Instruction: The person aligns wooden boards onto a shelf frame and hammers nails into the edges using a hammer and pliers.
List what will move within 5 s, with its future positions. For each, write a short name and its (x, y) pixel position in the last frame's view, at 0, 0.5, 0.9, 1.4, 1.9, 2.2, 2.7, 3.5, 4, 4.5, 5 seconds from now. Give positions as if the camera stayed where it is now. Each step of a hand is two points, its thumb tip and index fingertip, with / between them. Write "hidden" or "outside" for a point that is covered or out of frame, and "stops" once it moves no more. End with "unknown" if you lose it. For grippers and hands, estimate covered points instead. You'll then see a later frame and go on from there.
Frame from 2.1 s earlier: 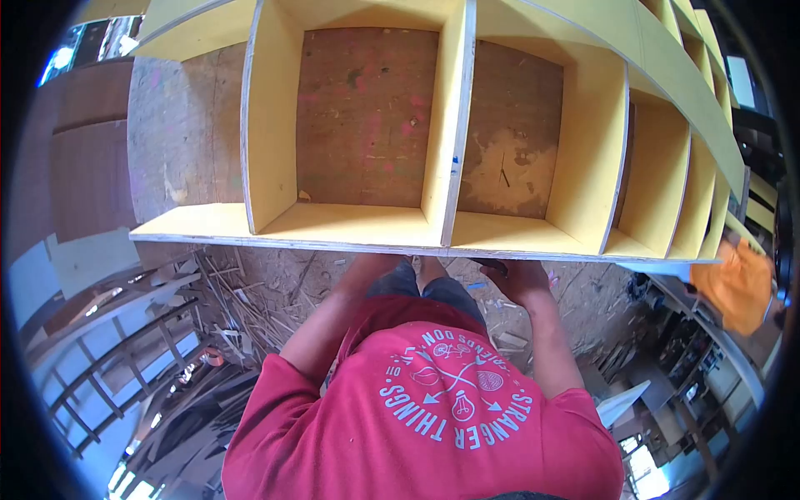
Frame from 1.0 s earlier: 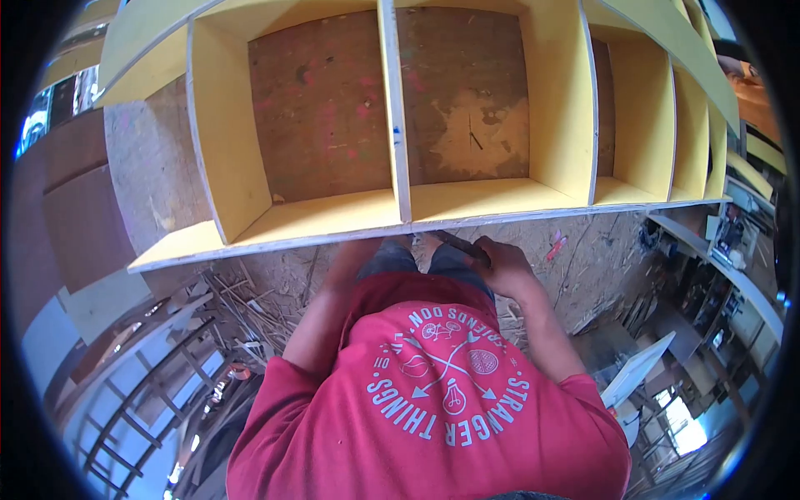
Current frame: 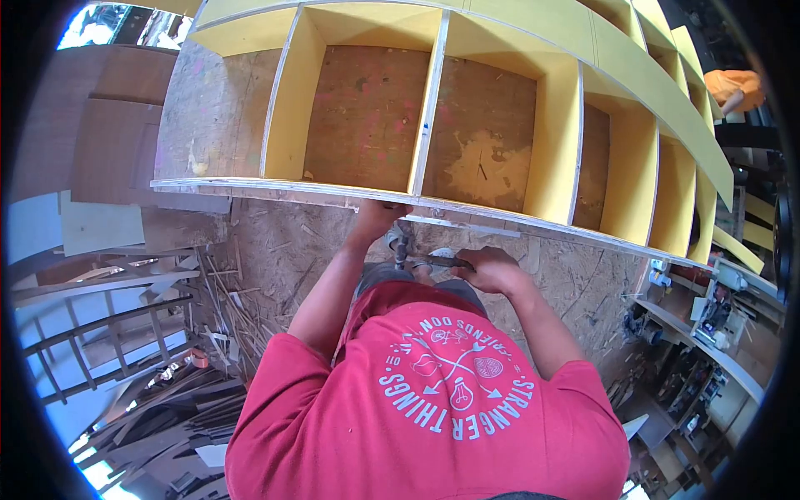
hammer with dark worn handle: (429, 260) (432, 242) (430, 259) (429, 256) (433, 266) (425, 267) (428, 249) (428, 248) (436, 257) (450, 248) (460, 249)
left hand: (410, 208)/(406, 194) (411, 207)/(406, 190) (410, 204)/(406, 190) (410, 205)/(407, 188) (332, 189)/(350, 181) (345, 179)/(348, 179) (347, 177)/(348, 182) (346, 177)/(348, 180) (345, 178)/(350, 183) (452, 142)/(415, 114) (435, 137)/(432, 120)
right hand: (456, 273)/(464, 264) (458, 259)/(463, 253) (457, 265)/(461, 257) (457, 263)/(459, 255) (461, 275)/(467, 269) (452, 277)/(460, 270) (456, 262)/(462, 257) (456, 259)/(462, 252) (464, 272)/(469, 265) (473, 260)/(475, 256) (466, 256)/(469, 252)

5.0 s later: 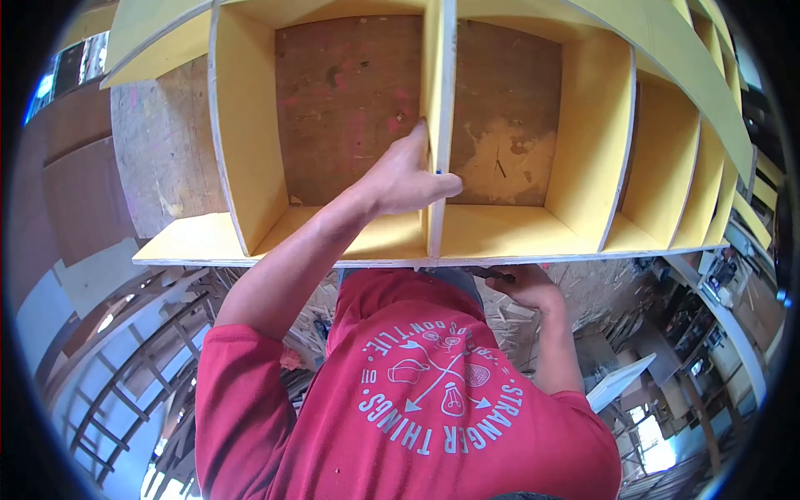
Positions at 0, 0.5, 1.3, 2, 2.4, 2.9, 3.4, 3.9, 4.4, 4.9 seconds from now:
hammer with dark worn handle: (481, 272) (471, 272) (458, 268) (469, 268) (475, 268) (444, 290) (444, 270) (442, 270) (448, 299) (449, 306)
left hand: (452, 181)/(441, 140) (454, 185)/(452, 162) (454, 181)/(450, 155) (452, 187)/(444, 131) (454, 190)/(451, 140) (458, 192)/(455, 148) (457, 193)/(454, 160) (454, 189)/(449, 169) stops
right hand: (488, 285)/(491, 271) (495, 287)/(493, 275) (488, 285)/(486, 270) (474, 263)/(470, 242) (473, 273)/(474, 252) (477, 295)/(476, 281) (477, 281)/(480, 270) (474, 283)/(472, 268) (476, 294)/(474, 278) (480, 301)/(476, 289)

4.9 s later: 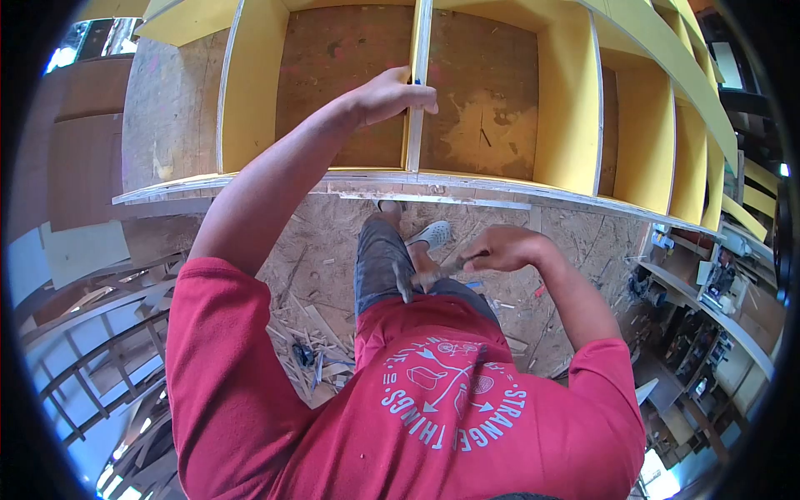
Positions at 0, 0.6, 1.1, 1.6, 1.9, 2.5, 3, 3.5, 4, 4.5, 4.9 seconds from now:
hammer with dark worn handle: (434, 274) (432, 268) (435, 284) (430, 275) (425, 266) (429, 257) (428, 253) (422, 226) (428, 211) (482, 245) (523, 266)
small dark nail: (485, 137) (485, 137) (485, 137) (485, 137) (485, 137) (485, 137) (485, 137) (485, 137) (485, 137) (485, 137) (508, 133)
left hand: (435, 103)/(430, 100) (437, 103)/(431, 103) (435, 101)/(429, 101) (437, 101)/(430, 99) (437, 102)/(431, 103) (433, 102)/(422, 91) (435, 103)/(429, 93) (434, 102)/(425, 100) (436, 102)/(437, 87) (481, 54)/(483, 19) (498, 140)/(492, 139)
right hand: (470, 265)/(464, 256) (467, 251)/(463, 244) (466, 260)/(468, 253) (464, 258)/(461, 249) (463, 255)/(461, 247) (467, 251)/(462, 242) (465, 252)/(465, 246) (460, 241)/(451, 223) (467, 224)/(459, 208) (504, 278)/(502, 256) (522, 306)/(526, 289)

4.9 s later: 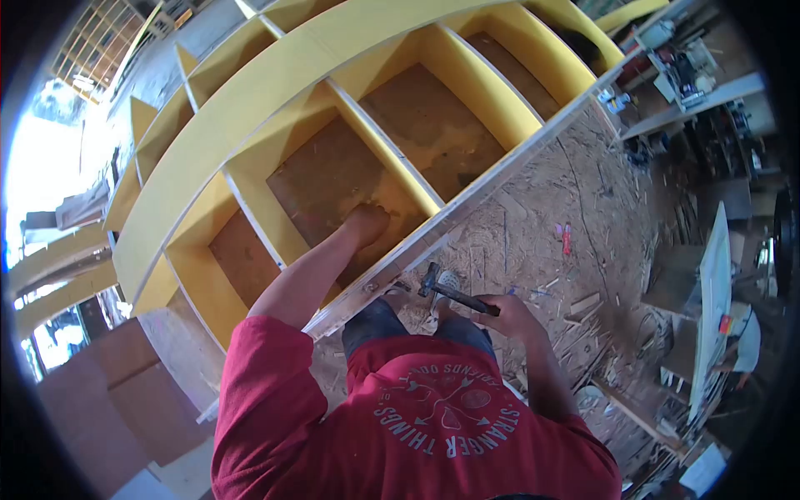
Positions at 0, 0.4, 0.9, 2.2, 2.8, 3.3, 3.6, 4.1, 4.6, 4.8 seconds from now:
hammer with dark worn handle: (454, 294) (462, 302) (363, 357) (304, 407) (298, 414) (284, 416) (273, 407) (287, 396) (295, 371) (292, 381)
small dark nail: (370, 218) (371, 208) hidden (255, 381) hidden hidden hidden hidden hidden hidden
left hand: (376, 223)/(375, 224) (368, 217)/(368, 212) (288, 424)/(285, 418) (258, 385)/(265, 385) (255, 383)/(260, 382) (254, 381)/(260, 381) (252, 381)/(257, 381) (253, 401)/(256, 398) (238, 394)/(226, 368) (237, 390)/(228, 374)
right hand: (474, 322)/(475, 304) (484, 326)/(483, 308) (393, 363)/(392, 347) (321, 421)/(325, 407) (314, 425)/(316, 411) (294, 421)/(295, 404) (285, 415)/(287, 400) (305, 418)/(309, 400) (296, 391)/(304, 387) (290, 396)/(298, 393)

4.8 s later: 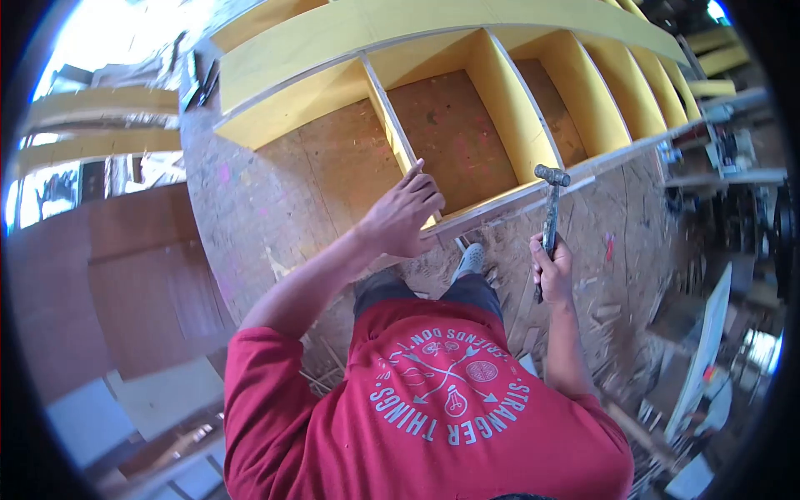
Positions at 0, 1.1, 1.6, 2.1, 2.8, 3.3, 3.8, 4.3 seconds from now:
hammer with dark worn handle: (550, 220) (457, 379) (461, 356) (456, 337) (413, 323) (415, 315) (415, 296) (423, 324)
left hand: (434, 237)/(438, 207) (427, 240)/(432, 223) (429, 239)/(436, 218) (431, 239)/(436, 220) (416, 223)/(431, 206) (429, 210)/(430, 208) (426, 212)/(438, 209) (429, 211)/(439, 210)
right hand: (535, 241)/(536, 243) (442, 378)/(440, 368) (441, 361)/(440, 349) (438, 342)/(437, 332) (406, 328)/(400, 315) (406, 316)/(398, 302) (405, 297)/(395, 288) (408, 309)/(400, 301)

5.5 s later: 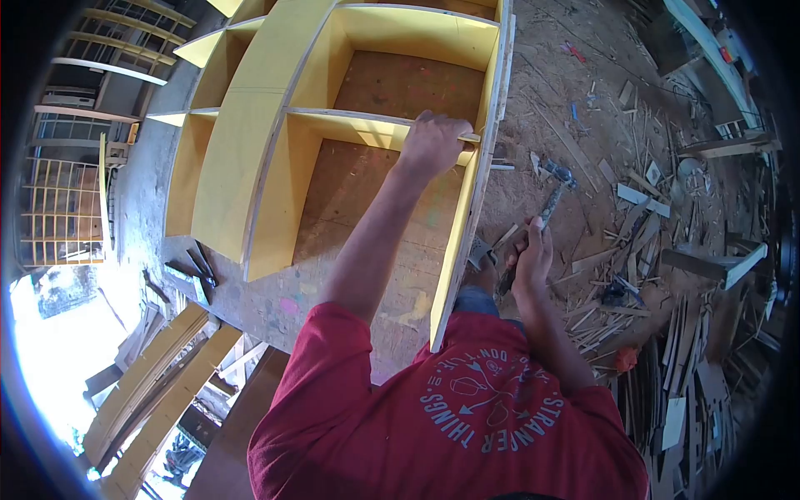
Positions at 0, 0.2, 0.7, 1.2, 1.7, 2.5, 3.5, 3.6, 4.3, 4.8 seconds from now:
hammer with dark worn handle: (545, 211) (533, 207) (520, 207) (541, 213) (527, 213) (518, 209) (535, 218) (545, 218) (518, 204) (520, 215)
left hand: (459, 141)/(463, 134) (467, 144)/(472, 137) (464, 146)/(466, 137) (488, 156)/(480, 113) (477, 187)/(463, 169) (480, 189)/(466, 182) (480, 188)/(465, 182) (484, 189)/(466, 184) (457, 145)/(457, 141) (456, 148)/(457, 144)
right hand: (539, 218)/(524, 222) (528, 219)/(512, 224) (510, 217)/(497, 225) (536, 220)/(517, 224) (516, 218)/(501, 223) (518, 223)/(499, 229) (527, 228)/(508, 232) (537, 227)/(519, 231) (512, 212)/(498, 220) (517, 216)/(497, 220)

